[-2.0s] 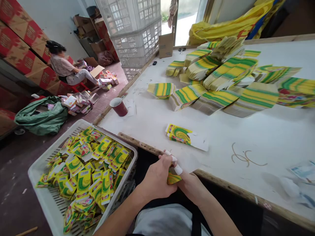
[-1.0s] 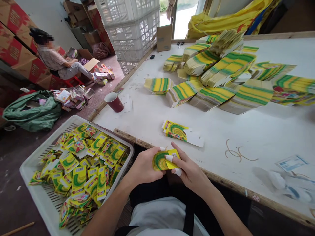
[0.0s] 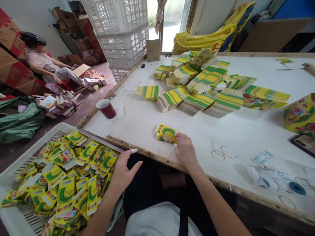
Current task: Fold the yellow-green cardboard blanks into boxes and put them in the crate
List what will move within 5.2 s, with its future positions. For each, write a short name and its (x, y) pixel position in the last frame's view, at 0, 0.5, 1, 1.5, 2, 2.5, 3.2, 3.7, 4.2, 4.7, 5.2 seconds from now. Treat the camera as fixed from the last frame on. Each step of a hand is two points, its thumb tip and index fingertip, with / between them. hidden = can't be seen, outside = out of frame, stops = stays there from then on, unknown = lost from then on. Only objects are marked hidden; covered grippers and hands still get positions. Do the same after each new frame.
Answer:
yellow-green cardboard box: (168, 135) (164, 138) (153, 152) (160, 162) (169, 171) (167, 162) (159, 155) (161, 157) (81, 145) stops
left hand: (139, 160)/(135, 151) (152, 158)/(147, 144) (144, 158)/(149, 143) (162, 178)/(155, 146) (168, 179)/(167, 162) (162, 171)/(159, 154) (157, 166)/(156, 150) (160, 167)/(158, 152) (113, 154)/(102, 147) (157, 152)/(152, 145) (160, 157)/(158, 154)
right hand: (179, 145)/(174, 135) (169, 152)/(173, 140) (159, 166)/(162, 159) (176, 164)/(168, 169) (169, 162)/(159, 150) (170, 164)/(165, 148) (166, 161)/(161, 159) (165, 165)/(164, 145) (178, 144)/(172, 136) (175, 147)/(172, 138) (178, 145)/(171, 136)

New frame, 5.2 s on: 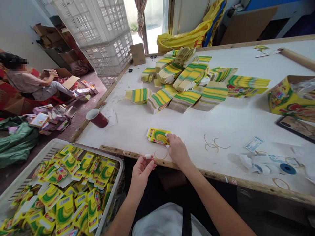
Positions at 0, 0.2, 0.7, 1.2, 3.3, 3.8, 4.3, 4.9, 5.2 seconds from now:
yellow-green cardboard box: (160, 136) (160, 136) (152, 144) (142, 158) (138, 157) hidden hidden hidden hidden
yellow-green cardboard box: hidden hidden (161, 135) (161, 135) (161, 135) (159, 136) (133, 159) (142, 173) (143, 160)
left hand: (154, 161)/(153, 157) (154, 163)/(154, 159) (148, 160)/(148, 153) (134, 163)/(139, 153) (139, 164)/(131, 151) (125, 162)/(110, 152) (128, 162)/(135, 145) (135, 158)/(138, 158) (158, 172)/(139, 149)
right hand: (173, 145)/(165, 137) (173, 144)/(166, 136) (161, 157)/(161, 142) (150, 166)/(152, 163) (158, 160)/(158, 139) (167, 144)/(165, 135) (143, 174)/(148, 159) (146, 168)/(137, 170) (146, 165)/(140, 162)

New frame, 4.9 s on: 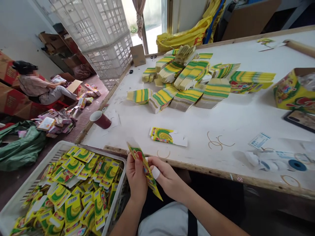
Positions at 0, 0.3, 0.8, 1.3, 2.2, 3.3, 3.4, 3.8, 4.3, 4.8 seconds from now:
yellow-green cardboard box: (145, 170) (146, 158) (148, 161) (150, 161) (150, 159) (155, 166) (158, 165) (155, 161) (152, 161) (154, 163)
left hand: (138, 157)/(141, 156) (160, 170)/(141, 148) (152, 158)/(145, 152) (145, 154)/(146, 148) (148, 161)/(148, 155) (162, 173)/(158, 154) (161, 171)/(154, 152) (157, 168)/(152, 155) (153, 169)/(150, 156) (154, 171)/(152, 157)
right hand: (149, 166)/(141, 168) (149, 163)/(143, 161) (155, 159)/(152, 160) (157, 160)/(150, 160) (161, 158)/(159, 158) (161, 169)/(151, 152) (164, 165)/(154, 151) (167, 163)/(158, 163) (167, 160)/(158, 164) (166, 167)/(158, 165)

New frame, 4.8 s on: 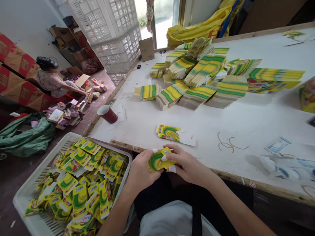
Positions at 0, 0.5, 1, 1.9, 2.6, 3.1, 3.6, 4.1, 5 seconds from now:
yellow-green cardboard box: (161, 160) (87, 155) (83, 157) stops
yellow-green cardboard box: (172, 134) (169, 133) (165, 134) (154, 155) (165, 162) (167, 168) (166, 164) (163, 159) (163, 163)
left hand: (160, 168)/(158, 154) (103, 156)/(83, 154) (156, 156)/(149, 141) (144, 154)/(146, 148) (169, 170)/(160, 148) (168, 174)/(163, 156) (165, 170)/(160, 152) (161, 170)/(158, 153) (160, 172)/(163, 158)
right hand: (173, 165)/(164, 162) (178, 140)/(174, 133) (173, 146)/(174, 134) (167, 156)/(165, 159) (171, 151)/(160, 146) (166, 155)/(158, 145) (171, 164)/(162, 149) (172, 161)/(165, 162) (176, 169)/(169, 165)

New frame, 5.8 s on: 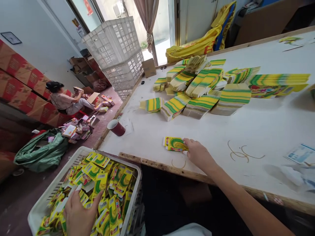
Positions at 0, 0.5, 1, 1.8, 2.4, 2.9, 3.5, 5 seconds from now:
yellow-green cardboard box: (177, 144) (176, 143) (161, 164) (169, 170) (187, 182) (177, 181) (178, 172) (96, 176)
left hand: (99, 188)/(84, 185) (161, 173)/(160, 163) (155, 166)/(164, 156) (152, 171)/(154, 156) (187, 193)/(176, 163) (182, 190)/(177, 168) (178, 182)/(174, 156) (103, 178)/(97, 179)
right hand: (190, 150)/(182, 142) (188, 150)/(182, 140) (173, 176)/(174, 161) (189, 168)/(180, 172) (181, 170)/(170, 156) (180, 187)/(167, 164) (188, 179)/(177, 180) (187, 150)/(182, 144)

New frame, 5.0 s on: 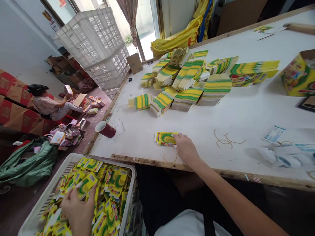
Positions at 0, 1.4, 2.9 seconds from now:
yellow-green cardboard box: (167, 139) (158, 171) (165, 172)
left hand: (94, 185)/(88, 187) (165, 183)/(153, 154) unknown
right hand: (178, 144)/(172, 139) (167, 178)/(159, 179) (164, 187)/(162, 170)

